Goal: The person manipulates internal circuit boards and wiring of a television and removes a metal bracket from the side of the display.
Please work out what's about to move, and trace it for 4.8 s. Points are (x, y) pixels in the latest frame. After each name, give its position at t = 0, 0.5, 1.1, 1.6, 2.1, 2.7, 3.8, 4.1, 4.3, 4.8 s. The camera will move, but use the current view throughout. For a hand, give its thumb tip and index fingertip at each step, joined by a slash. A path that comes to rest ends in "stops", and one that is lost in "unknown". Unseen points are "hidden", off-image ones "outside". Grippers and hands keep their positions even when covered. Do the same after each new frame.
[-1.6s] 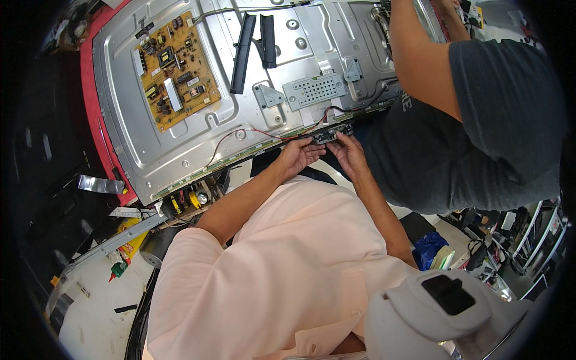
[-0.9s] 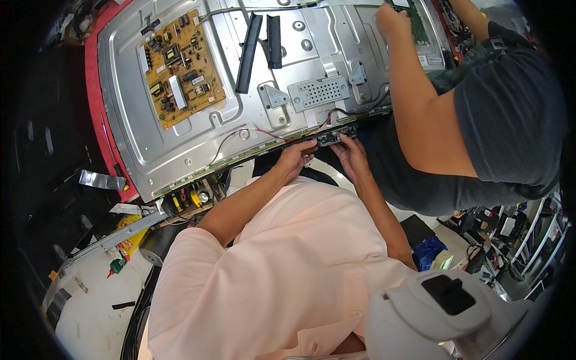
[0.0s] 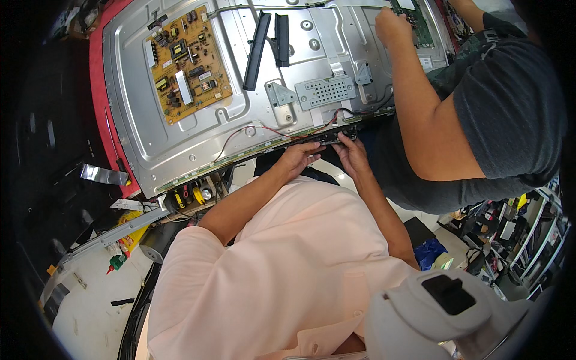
right hand: (341, 135)/(342, 126) (339, 136)/(341, 127) (338, 135)/(341, 126) (341, 133)/(343, 126) (342, 136)/(346, 127) (345, 135)/(347, 128) (365, 142)/(354, 137) (363, 136)/(352, 132) (361, 133)/(351, 130) (359, 130)/(349, 128)

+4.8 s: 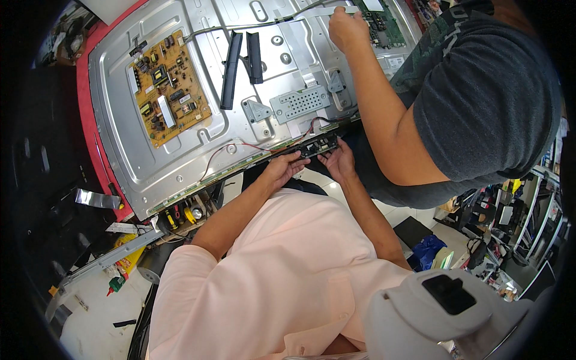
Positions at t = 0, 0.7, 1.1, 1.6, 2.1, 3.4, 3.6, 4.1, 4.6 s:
small black circuit board module: (318, 146) (317, 143) (318, 144) (319, 143) (320, 143) (321, 142) (320, 143) (338, 159) (334, 164)
right hand: (339, 137)/(329, 137) (338, 132)/(328, 133) (337, 133)/(327, 133) (338, 132)/(329, 132) (326, 141)/(328, 133) (326, 142)/(328, 130) (325, 144)/(328, 131) (339, 150)/(335, 148) (340, 151)/(334, 149)

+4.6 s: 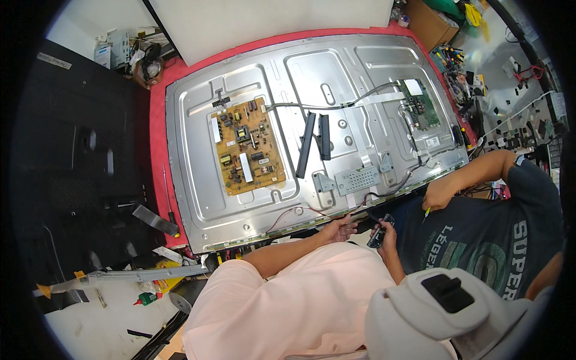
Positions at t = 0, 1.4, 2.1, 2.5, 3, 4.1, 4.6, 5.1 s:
small black circuit board module: (379, 232) (398, 214) (390, 218) (377, 220) (368, 221) (360, 220) stops
left hand: (349, 216)/(351, 218) (349, 214)/(350, 214) (360, 212)/(360, 209) (358, 212)/(357, 210) (366, 225)/(361, 216) (359, 223)/(354, 214) stops
right hand: (384, 221)/(380, 220) (406, 201)/(402, 202) (398, 215)/(394, 208) (385, 220)/(381, 211) (380, 224)/(371, 218) (376, 218)/(369, 218) stops

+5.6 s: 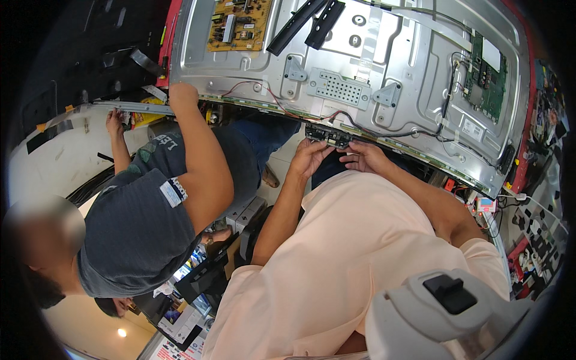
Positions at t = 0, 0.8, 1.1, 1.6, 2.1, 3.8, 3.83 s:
left hand: (324, 143)/(325, 130) (324, 138)/(324, 128) (326, 139)/(325, 129) (325, 140)/(324, 130) (325, 140)/(325, 130) (310, 131)/(320, 122) (309, 129)/(319, 121)

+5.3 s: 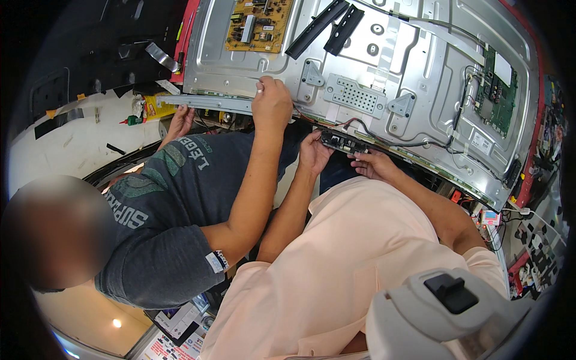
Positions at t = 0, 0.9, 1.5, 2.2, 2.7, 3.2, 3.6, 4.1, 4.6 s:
left hand: (320, 133)/(326, 127) (324, 131)/(329, 126) (332, 138)/(332, 124) (337, 137)/(339, 126) (338, 137)/(339, 125) (339, 139)/(339, 126) (337, 138)/(338, 127) (315, 129)/(335, 122) (320, 130)/(336, 126)
right hand: (357, 155)/(354, 149) (358, 151)/(353, 148) (358, 151)/(353, 147) (355, 161)/(352, 157) (371, 159)/(372, 147) (365, 156)/(367, 147) stops

